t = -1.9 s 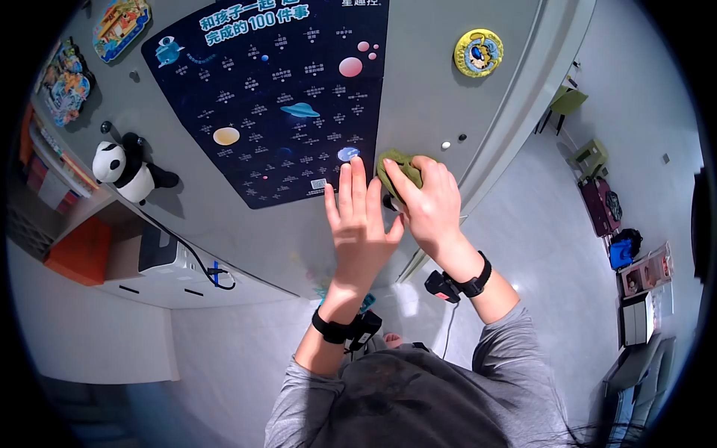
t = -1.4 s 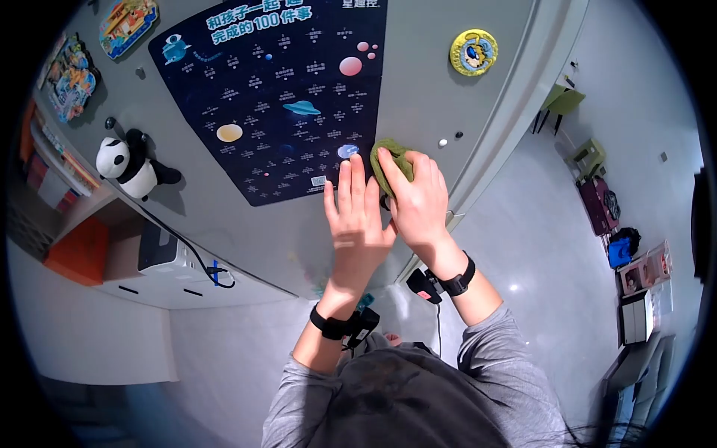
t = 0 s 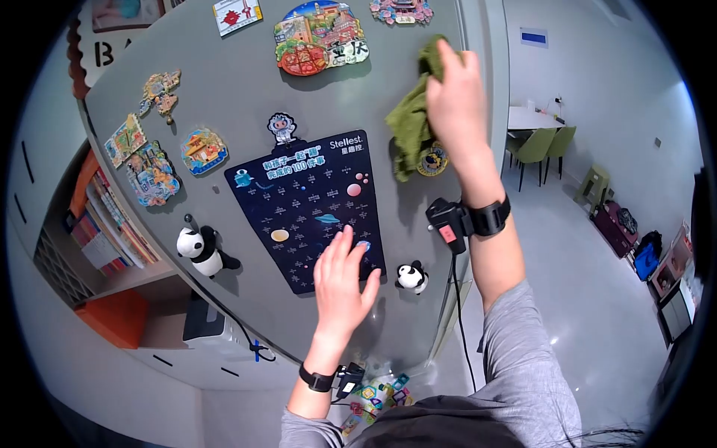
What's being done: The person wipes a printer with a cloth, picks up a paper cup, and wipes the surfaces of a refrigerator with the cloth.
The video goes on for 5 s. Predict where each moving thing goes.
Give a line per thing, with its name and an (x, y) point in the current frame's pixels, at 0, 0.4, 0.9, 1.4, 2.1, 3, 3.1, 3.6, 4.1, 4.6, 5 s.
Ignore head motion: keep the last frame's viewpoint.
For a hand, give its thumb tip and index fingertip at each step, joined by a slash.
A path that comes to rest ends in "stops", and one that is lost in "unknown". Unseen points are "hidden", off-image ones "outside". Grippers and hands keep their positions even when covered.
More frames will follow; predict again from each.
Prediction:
green cleaning cloth: (417, 108) (433, 103) (481, 40) (483, 157) (467, 259) (462, 294) (482, 274) (474, 242) (489, 287) (477, 302) (497, 282)
left hand: (373, 270)/(360, 242) (401, 246)/(397, 215) (439, 210)/(440, 178) (447, 202)/(438, 176) (450, 280)/(445, 265) (449, 293)/(445, 280) (451, 293)/(447, 280) (453, 288)/(450, 273) (453, 299)/(451, 284) (457, 269)/(459, 259) (463, 265)/(463, 258)
right hand: (438, 74)/(438, 37) (452, 78)/(455, 43) (466, 57)/(460, 32) (480, 48)/(469, 29) (457, 269)/(450, 255) (463, 306)/(458, 292) (478, 284)/(482, 268) (472, 241)/(475, 235) (486, 286)/(488, 278) (486, 290)/(489, 283) (500, 276)/(501, 269)

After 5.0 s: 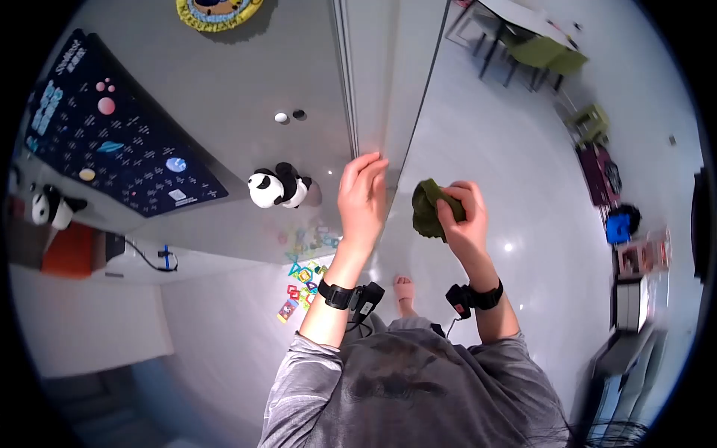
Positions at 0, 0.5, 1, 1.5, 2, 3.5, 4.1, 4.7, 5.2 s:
green cleaning cloth: (432, 208) (440, 184) (443, 182) (419, 34) (404, 179) (387, 125) (380, 114) (448, 160) (435, 85)
left hand: (380, 170)/(382, 160) (388, 145)/(373, 135) (388, 138)/(367, 130) (285, 215)/(316, 195) (322, 219)/(349, 214) (409, 133)/(353, 102) (382, 188)/(341, 129) (432, 178)/(414, 143) (429, 95)/(411, 77)
right hand: (439, 201)/(443, 190) (447, 173)/(450, 162) (448, 173)/(451, 162) (377, 72)/(365, 45) (391, 194)/(381, 181) (377, 136)/(366, 113) (369, 122)/(364, 96) (454, 158)/(441, 141) (449, 110)/(443, 82)

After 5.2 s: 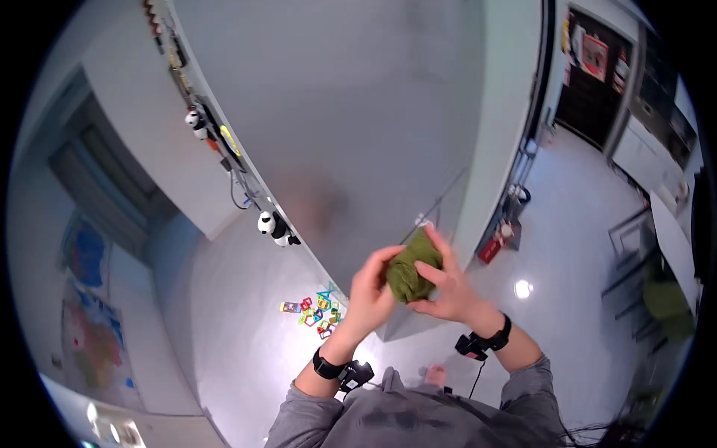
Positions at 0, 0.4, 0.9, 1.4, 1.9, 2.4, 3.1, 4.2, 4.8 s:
green cleaning cloth: (412, 268) (356, 145) outside (222, 37) (339, 268) (393, 184) (381, 287) (401, 174) (369, 214)
left hand: (401, 272)/(398, 245) (320, 237)/(304, 200) (211, 53)/outside (155, 178)/(139, 76) (268, 319)/(229, 247) unknown
right hand: (411, 299)/(412, 270) (349, 185)/(342, 168) unknown

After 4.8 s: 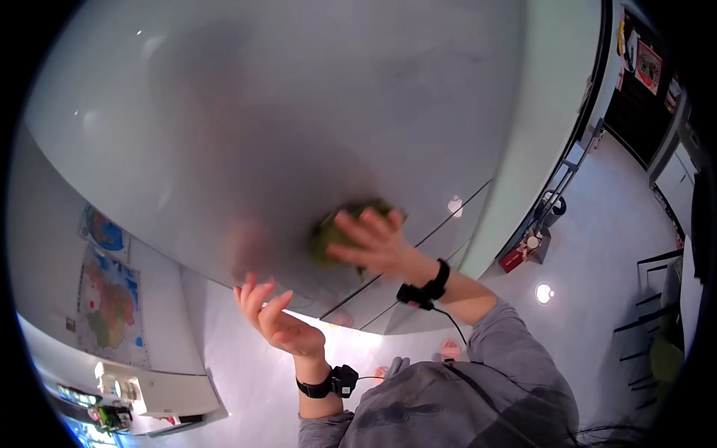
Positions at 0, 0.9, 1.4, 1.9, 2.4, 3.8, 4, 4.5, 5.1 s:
green cleaning cloth: (354, 233) (459, 75) outside outside hidden (422, 85) (484, 81) (286, 218) (419, 178)
left hand: (270, 337)/(287, 296) (293, 265)/(304, 219) (284, 209)/(293, 167) (340, 63)/(311, 35) unknown
right hand: (347, 240)/(329, 236) (452, 74)/(466, 46) outside outside unknown

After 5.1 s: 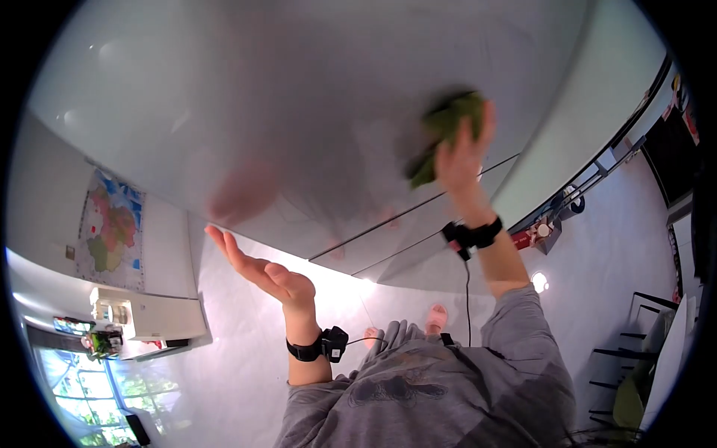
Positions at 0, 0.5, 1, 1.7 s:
green cleaning cloth: (446, 130) (483, 161) (336, 252) (348, 201)
left hand: (267, 264)/(223, 229) (266, 283)/(253, 244) (274, 287)/(278, 250) (274, 292)/(284, 261)
right hand: (440, 138)/(454, 112) (476, 159)/(500, 151) (328, 259)/(319, 253) (324, 230)/(316, 214)

